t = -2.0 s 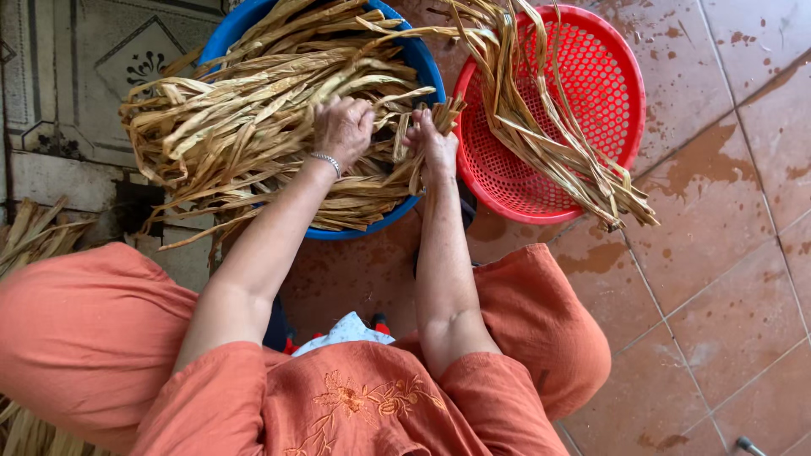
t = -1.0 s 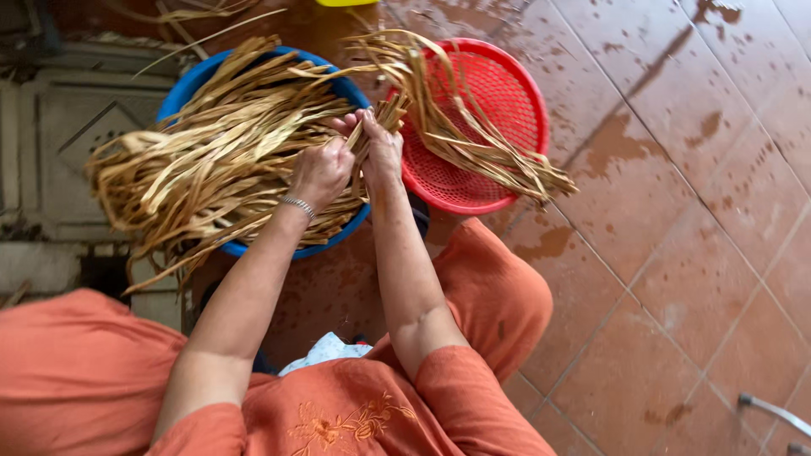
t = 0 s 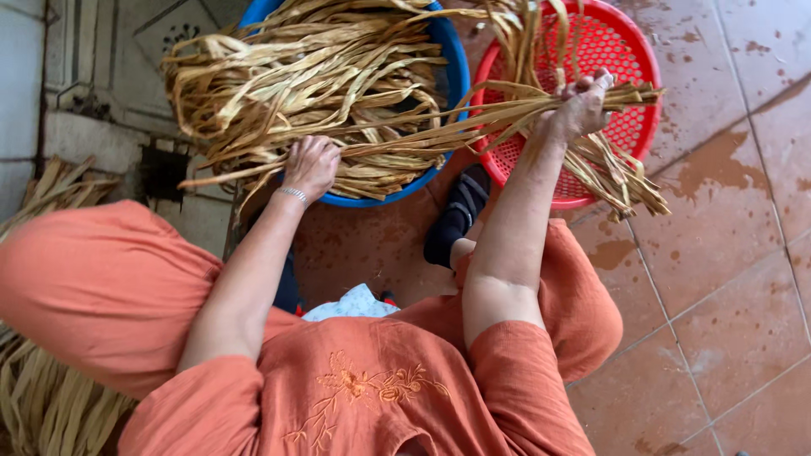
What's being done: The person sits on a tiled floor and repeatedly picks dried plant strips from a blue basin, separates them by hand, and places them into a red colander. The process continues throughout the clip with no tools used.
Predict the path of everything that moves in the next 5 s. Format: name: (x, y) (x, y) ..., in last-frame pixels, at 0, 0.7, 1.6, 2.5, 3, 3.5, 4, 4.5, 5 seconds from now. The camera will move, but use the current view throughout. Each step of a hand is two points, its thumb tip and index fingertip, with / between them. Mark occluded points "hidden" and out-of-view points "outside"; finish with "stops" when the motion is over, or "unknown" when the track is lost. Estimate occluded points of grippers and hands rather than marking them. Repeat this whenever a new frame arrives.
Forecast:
thick bundle of dried plant strips: (488, 120) (422, 74) (423, 138) (439, 149) (462, 134) (476, 110) (490, 83) (483, 79) (401, 84)
left hand: (338, 157)/(338, 153) (400, 8)/(397, 4) (394, 139)/(398, 144) (411, 169)/(404, 172) (404, 166)/(398, 169) (388, 158)/(381, 161) (344, 131)/(344, 127) (288, 121)/(291, 124) (360, 125)/(359, 77)
right hand: (616, 69)/(603, 64) (408, 55)/(407, 36) (411, 104)/(411, 110) (476, 96)/(474, 98) (531, 68)/(527, 72) (571, 49)/(575, 53) (603, 43)/(606, 47) (609, 37)/(606, 35) (383, 93)/(389, 63)

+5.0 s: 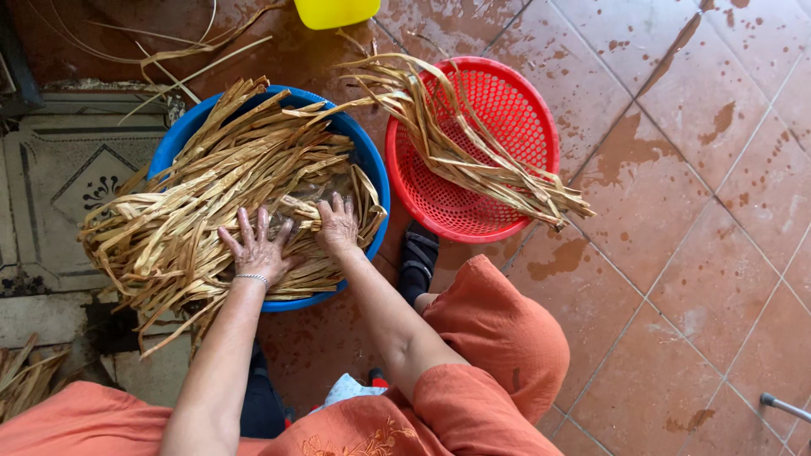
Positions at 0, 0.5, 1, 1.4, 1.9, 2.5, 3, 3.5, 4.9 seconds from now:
thick bundle of dried plant strips: (332, 213) (331, 184) (364, 227) (359, 255) (378, 284) (389, 273) (352, 241) (391, 240) (434, 172)
left hand: (306, 258)/(292, 215) (302, 221)/(282, 205) (298, 230)/(301, 238) (313, 269)/(317, 266) (355, 288)/(360, 279) (378, 275)/(380, 283) (341, 245)/(344, 248) (368, 273)/(363, 277) (296, 290)/(290, 296)
right hand: (318, 226)/(315, 199) (320, 195)/(318, 183) (352, 191)/(361, 190) (342, 239)/(339, 243) (359, 276)/(361, 266) (389, 246)/(378, 248) (338, 226)/(333, 222) (427, 172)/(420, 180) (525, 124)/(523, 123)

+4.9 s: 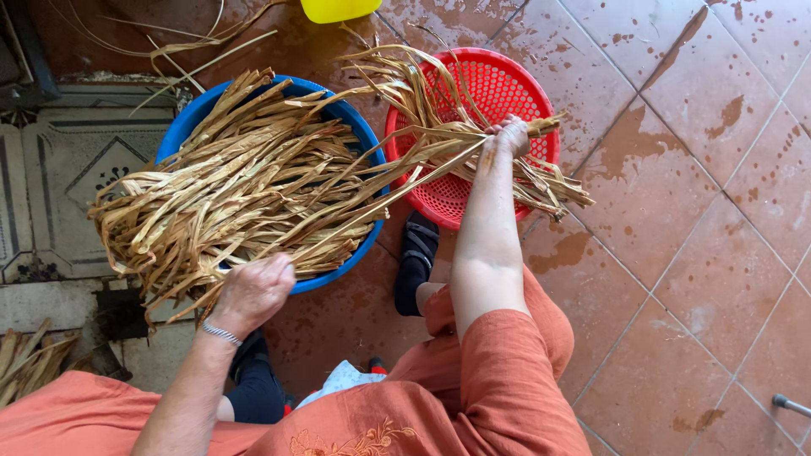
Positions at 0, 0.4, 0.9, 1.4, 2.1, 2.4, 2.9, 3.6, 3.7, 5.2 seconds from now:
thick bundle of dried plant strips: (424, 155) (434, 168) (368, 155) (321, 170) (373, 169) (361, 199) (352, 219) (356, 223) (357, 224) (373, 222)
left hand: (288, 267)/(283, 274) (241, 265)/(240, 258) (301, 237)/(288, 197) (277, 221)/(266, 207) (279, 207)/(268, 199) (272, 216)/(259, 204) (268, 224)/(270, 217) (303, 254)/(304, 244) (305, 256)/(303, 252) (353, 250)/(352, 257)
right hand: (517, 110)/(515, 108) (543, 117)/(537, 120) (333, 130)/(332, 130) (301, 175)/(294, 166) (365, 146)/(364, 142) (353, 181)/(349, 183) (337, 204)/(337, 203) (357, 188)/(353, 179) (363, 186)/(358, 176) (398, 166)/(390, 176)

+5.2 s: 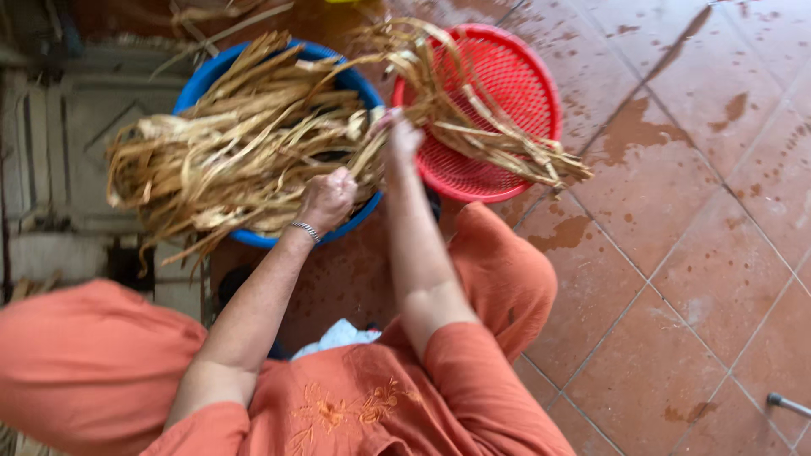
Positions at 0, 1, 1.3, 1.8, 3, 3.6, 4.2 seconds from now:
thick bundle of dried plant strips: (370, 146) (408, 94) (433, 81) (338, 50) (288, 115) (275, 104) (245, 87)
left hand: (351, 173)/(349, 181) (305, 168)/(301, 172) (266, 163)/(269, 169) (367, 152)/(295, 51) (261, 112)/(258, 94) (291, 143)/(283, 92) (268, 122)/(263, 119)
right hand: (395, 91)/(387, 100) (533, 24)/(530, 26) outside outside (289, 115)/(282, 106) (270, 92)/(272, 81) outside

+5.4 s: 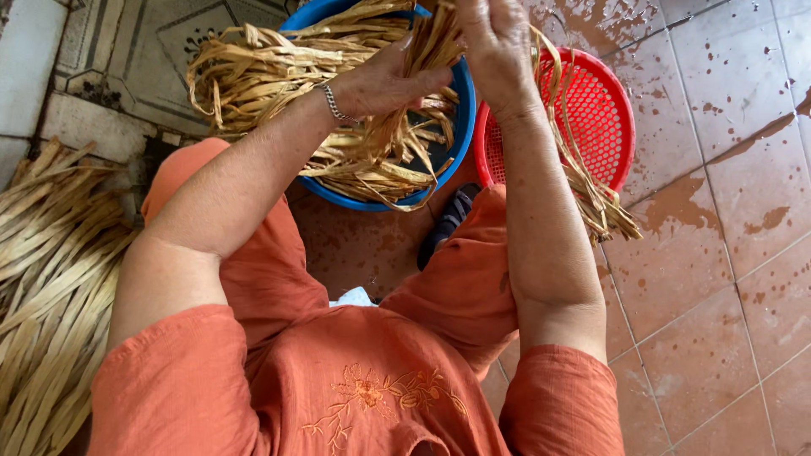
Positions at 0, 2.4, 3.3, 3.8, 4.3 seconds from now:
thick bundle of dried plant strips: (412, 82) (612, 146) (560, 161) stops
thin bundle of dried plant strips: hidden hidden hidden (434, 139) (446, 124)
left hand: (448, 82)/(449, 62) (496, 77)/(507, 57) (415, 132)/(416, 126) (426, 162)/(423, 144) (445, 132)/(445, 136)
right hand: outside/(448, 4) (676, 187)/(653, 189) (637, 68)/(627, 73) (453, 117)/(442, 111) (462, 117)/(442, 116)

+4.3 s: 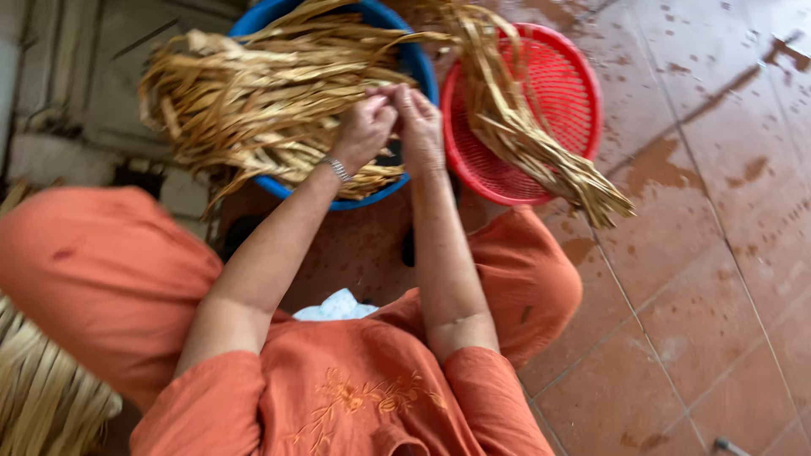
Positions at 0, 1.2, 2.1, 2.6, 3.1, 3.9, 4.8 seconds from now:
thin bundle of dried plant strips: (390, 96) (438, 88) (385, 102) (402, 90) (392, 105) (413, 133) (457, 110)
left hand: (391, 106)/(393, 111) (390, 114)/(383, 122) (345, 111)/(356, 104) (321, 81)/(323, 90) (379, 122)/(379, 114) (411, 142)/(400, 150) (403, 143)/(393, 150)
right hand: (403, 85)/(383, 88) outside/(560, 17) (416, 85)/(410, 92) (434, 69)/(429, 76) (408, 81)/(402, 80) (444, 86)/(445, 86) (573, 45)/(565, 40)

